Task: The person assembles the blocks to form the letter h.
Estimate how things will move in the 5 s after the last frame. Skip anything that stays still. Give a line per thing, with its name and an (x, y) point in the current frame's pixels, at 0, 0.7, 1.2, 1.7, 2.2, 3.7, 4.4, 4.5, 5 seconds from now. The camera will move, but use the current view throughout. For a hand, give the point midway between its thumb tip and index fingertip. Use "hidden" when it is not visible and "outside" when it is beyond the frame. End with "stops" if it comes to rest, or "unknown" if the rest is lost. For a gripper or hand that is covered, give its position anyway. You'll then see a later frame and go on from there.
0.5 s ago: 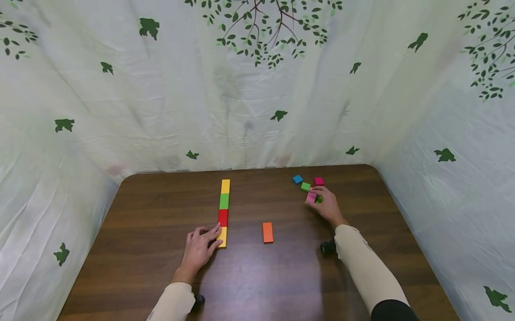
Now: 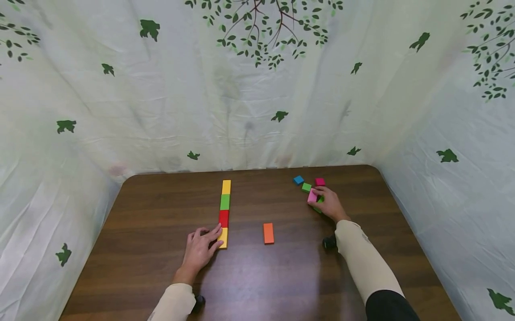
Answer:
pink rectangular block: (313, 196) (307, 203) (296, 207) (286, 205) (276, 207) (267, 215) stops
right hand: (304, 196) (297, 206) (287, 209) (276, 207) (267, 208) (259, 215) stops

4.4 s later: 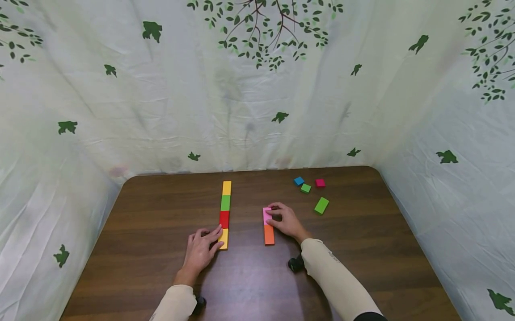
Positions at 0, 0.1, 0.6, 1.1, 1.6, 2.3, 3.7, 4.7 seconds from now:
green rectangular block: (322, 206) (322, 206) (322, 206) (322, 206) (322, 206) (321, 206) (289, 201) (272, 198)
right hand: (259, 216) (259, 216) (260, 215) (266, 213) (302, 205) (311, 207) (285, 201) (270, 198)

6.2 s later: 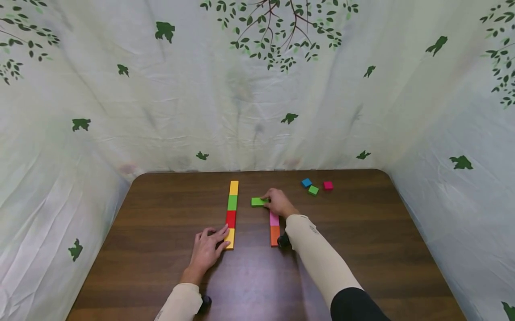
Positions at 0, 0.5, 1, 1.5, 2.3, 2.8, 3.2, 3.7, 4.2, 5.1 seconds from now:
green rectangular block: (259, 202) (253, 203) (247, 204) stops
small green square block: (313, 190) (313, 190) (313, 190) (313, 190) (313, 190) (313, 190) (313, 190) (313, 190) (313, 190) (300, 194)
right hand: (255, 202) (248, 203) (242, 204) (241, 204) (240, 204) (240, 204) (244, 201) (288, 188) (304, 191) (293, 195)

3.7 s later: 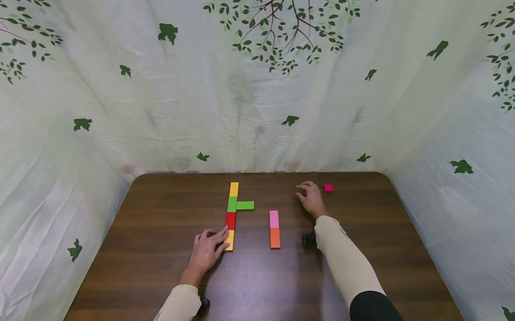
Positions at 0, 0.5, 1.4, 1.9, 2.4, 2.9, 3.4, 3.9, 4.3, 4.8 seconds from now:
small green square block: (314, 192) (314, 192) (300, 196) (288, 198) (277, 200) (269, 201) (261, 204) stops
right hand: (288, 190) (304, 193) (293, 197) (281, 199) (270, 200) (262, 201) (254, 204) unknown

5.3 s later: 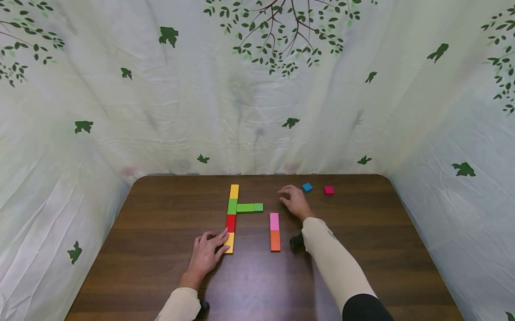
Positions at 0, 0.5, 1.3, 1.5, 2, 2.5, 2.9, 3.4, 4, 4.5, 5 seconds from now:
small blue square block: (307, 187) (307, 187) (304, 194) (301, 197) (294, 199) (288, 201) (282, 203) (275, 203) (270, 205) stops
right hand: (272, 196) (294, 191) (294, 195) (292, 197) (287, 200) (281, 201) (275, 202) (268, 203) (263, 204) stops

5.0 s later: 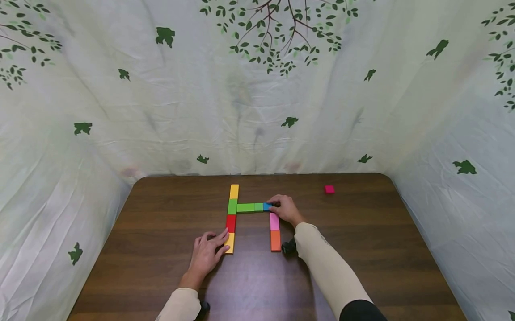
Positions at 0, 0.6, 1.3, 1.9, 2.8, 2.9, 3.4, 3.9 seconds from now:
small magenta square block: (329, 189) (329, 189) (329, 189) (328, 189) (316, 196) (313, 197) (303, 200) (294, 202)
right hand: (260, 205) (273, 198) (317, 192) (318, 192) (307, 198) (305, 198) (295, 201) (285, 203)

